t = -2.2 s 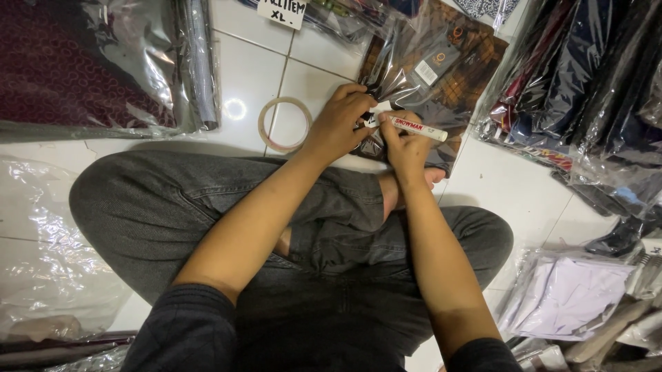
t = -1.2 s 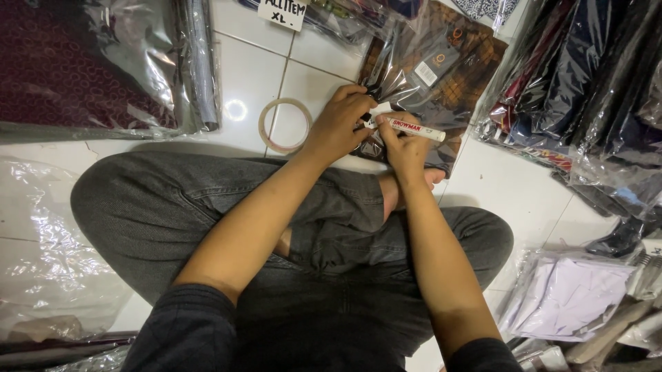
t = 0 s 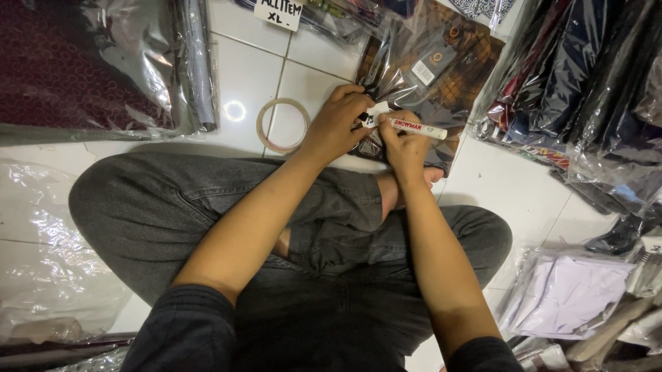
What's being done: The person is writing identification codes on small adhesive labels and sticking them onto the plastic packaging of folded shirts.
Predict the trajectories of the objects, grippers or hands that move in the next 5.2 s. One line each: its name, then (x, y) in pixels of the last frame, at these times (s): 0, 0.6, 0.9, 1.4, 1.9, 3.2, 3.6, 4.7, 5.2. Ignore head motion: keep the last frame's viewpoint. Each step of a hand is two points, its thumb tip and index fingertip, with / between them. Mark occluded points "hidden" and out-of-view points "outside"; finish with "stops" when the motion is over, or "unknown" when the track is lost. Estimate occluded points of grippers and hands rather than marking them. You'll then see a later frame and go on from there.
white Snowman marker: (413, 126) (414, 128) (415, 128) (411, 126) (428, 124) (423, 123) (418, 121) (417, 125) (412, 123)
left hand: (366, 131)/(364, 115) (365, 131)/(369, 108) (363, 132)/(369, 108) (364, 130)/(366, 111) (365, 129)/(368, 109) (369, 129)/(374, 108) (368, 127)/(374, 106) (363, 126)/(371, 108) (365, 124)/(370, 112)
right hand: (380, 118)/(382, 120) (381, 120)/(383, 124) (382, 119)/(384, 124) (379, 121)/(381, 125) (399, 117)/(397, 122) (390, 114)/(391, 118) (386, 112)/(388, 114) (383, 118)/(384, 121) (380, 117)/(382, 117)

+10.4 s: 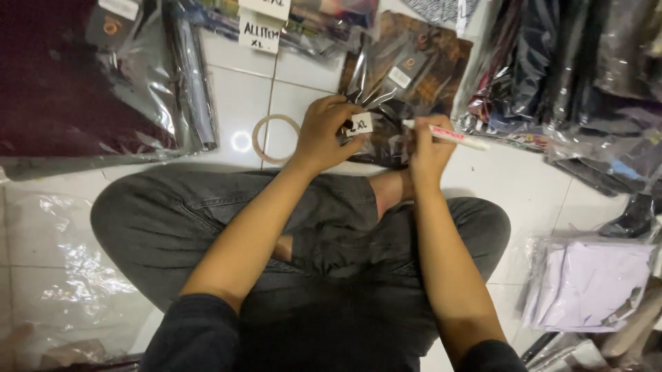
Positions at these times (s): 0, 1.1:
white Snowman marker: (446, 134) (424, 187)
black marker cap: (344, 129) (361, 189)
left hand: (359, 135)/(355, 118) (372, 198)/(374, 184)
right hand: (422, 122)/(419, 127) (397, 191)/(397, 195)

